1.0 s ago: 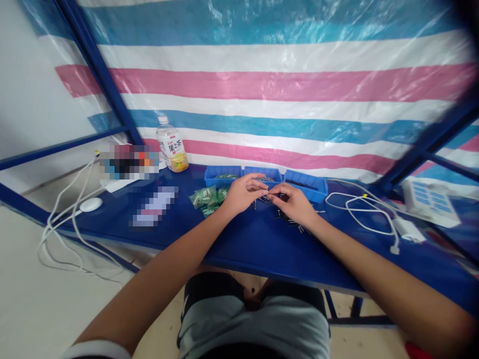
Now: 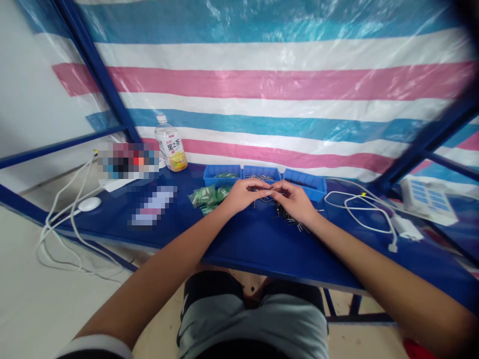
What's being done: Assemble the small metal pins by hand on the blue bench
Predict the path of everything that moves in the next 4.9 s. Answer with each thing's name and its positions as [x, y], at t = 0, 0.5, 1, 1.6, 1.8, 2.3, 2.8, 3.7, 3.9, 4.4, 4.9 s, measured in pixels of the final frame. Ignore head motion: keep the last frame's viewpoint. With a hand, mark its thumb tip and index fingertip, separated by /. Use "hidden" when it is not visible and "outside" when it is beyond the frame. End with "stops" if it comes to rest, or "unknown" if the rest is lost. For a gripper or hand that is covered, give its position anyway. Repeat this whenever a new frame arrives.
pile of green circuit boards: [207, 198] [207, 198] [207, 198] [225, 195] [240, 195] [247, 200] [242, 214] stops
small metal pin: [271, 188] [265, 178] hidden hidden hidden hidden hidden hidden hidden hidden hidden
left hand: [271, 193]/[270, 189] [263, 181]/[263, 179] [256, 183]/[260, 183] [225, 202]/[213, 191] [236, 207]/[231, 192] [240, 188]/[243, 187] [277, 183]/[276, 178] [271, 188]/[270, 175] [270, 187]/[268, 175] [275, 188]/[274, 177] [270, 184]/[270, 181]
right hand: [271, 193]/[270, 192] [290, 174]/[286, 182] [269, 201]/[265, 197] [270, 200]/[266, 197] [269, 200]/[266, 197] [269, 199]/[267, 196] [276, 189]/[277, 183] [275, 187]/[278, 188] [276, 187]/[276, 187] [282, 180]/[289, 181] [281, 182]/[285, 169]

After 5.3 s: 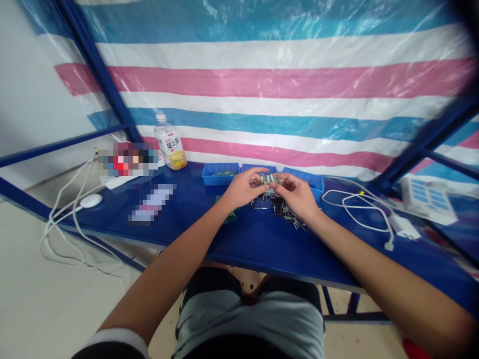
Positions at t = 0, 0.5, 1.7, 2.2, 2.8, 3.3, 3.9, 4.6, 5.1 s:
left hand: [269, 189]/[270, 173] [268, 186]/[268, 173] [265, 184]/[264, 176] [260, 182]/[266, 180] [270, 188]/[271, 182] [266, 181]/[266, 171] [227, 169]/[227, 173] [248, 171]/[250, 171] [262, 183]/[263, 171]
right hand: [272, 185]/[272, 178] [272, 186]/[274, 184] [274, 183]/[276, 184] [278, 184]/[276, 183] [277, 181]/[273, 181] [274, 183]/[275, 177] [263, 199]/[258, 193] [259, 207]/[250, 199] [272, 186]/[266, 182]

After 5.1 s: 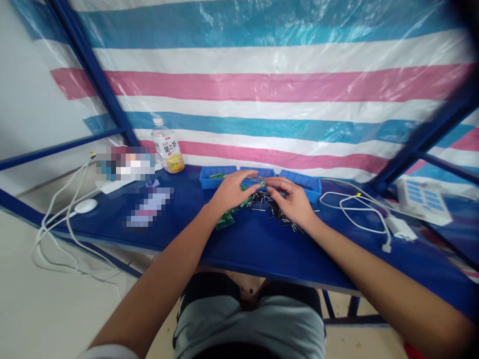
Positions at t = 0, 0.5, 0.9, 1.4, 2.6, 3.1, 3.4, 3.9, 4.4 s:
small green circuit board: [253, 186] [263, 183] [265, 186] [266, 186] [262, 182] [262, 184] [267, 185] [264, 182] [263, 185]
left hand: [260, 187]/[261, 174] [262, 188]/[263, 179] [264, 191]/[265, 178] [264, 191]/[263, 176] [263, 188]/[263, 178] [265, 191]/[264, 172] [264, 191]/[263, 176] [268, 196]/[269, 181] [267, 193]/[265, 180]
right hand: [269, 189]/[264, 185] [269, 190]/[270, 175] [267, 191]/[268, 183] [268, 191]/[268, 184] [272, 186]/[272, 178] [270, 189]/[269, 188] [268, 191]/[268, 186] [271, 185]/[267, 183] [267, 190]/[267, 180]

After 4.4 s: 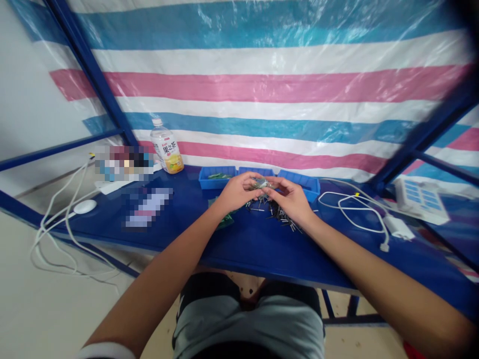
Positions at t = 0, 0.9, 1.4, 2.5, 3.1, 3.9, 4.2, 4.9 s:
left hand: [266, 193]/[263, 180] [256, 186]/[261, 184] [266, 189]/[268, 184] [235, 173]/[235, 172] [260, 189]/[266, 182] [260, 186]/[262, 174] [262, 195]/[264, 176] [261, 189]/[262, 170]
right hand: [266, 190]/[266, 180] [274, 187]/[273, 186] [274, 188]/[266, 189] [267, 203]/[260, 202] [268, 194]/[263, 194] [269, 189]/[268, 185] [264, 193]/[261, 191] [267, 193]/[266, 181]

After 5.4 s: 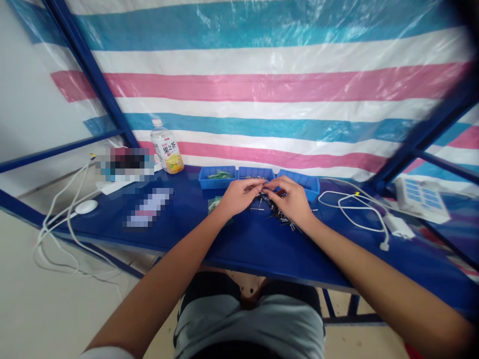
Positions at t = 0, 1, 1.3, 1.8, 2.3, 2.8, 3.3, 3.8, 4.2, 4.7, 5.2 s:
left hand: [262, 189]/[267, 183] [259, 194]/[258, 189] [259, 194]/[259, 192] [263, 190]/[262, 178] [262, 186]/[263, 182] [264, 188]/[264, 180] [264, 189]/[266, 186] [264, 190]/[266, 185] [258, 183]/[261, 181] [259, 190]/[265, 187] [260, 190]/[264, 188]
right hand: [266, 191]/[265, 189] [263, 193]/[262, 190] [265, 195]/[262, 188] [266, 194]/[267, 176] [262, 195]/[261, 194] [267, 187]/[264, 198] [266, 190]/[261, 201] [265, 191]/[261, 197] [284, 173]/[277, 182] [260, 202]/[250, 201] [265, 200]/[260, 201]

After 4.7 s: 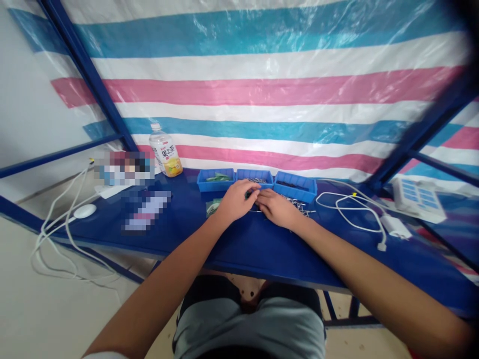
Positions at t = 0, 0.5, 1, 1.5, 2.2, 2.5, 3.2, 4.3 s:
right hand: [258, 204]/[248, 203] [263, 202]/[258, 203] [268, 190]/[263, 187] [264, 191]/[263, 184] [262, 195]/[260, 188] [266, 191]/[263, 187] [262, 194]/[259, 198] [262, 195]/[258, 196]

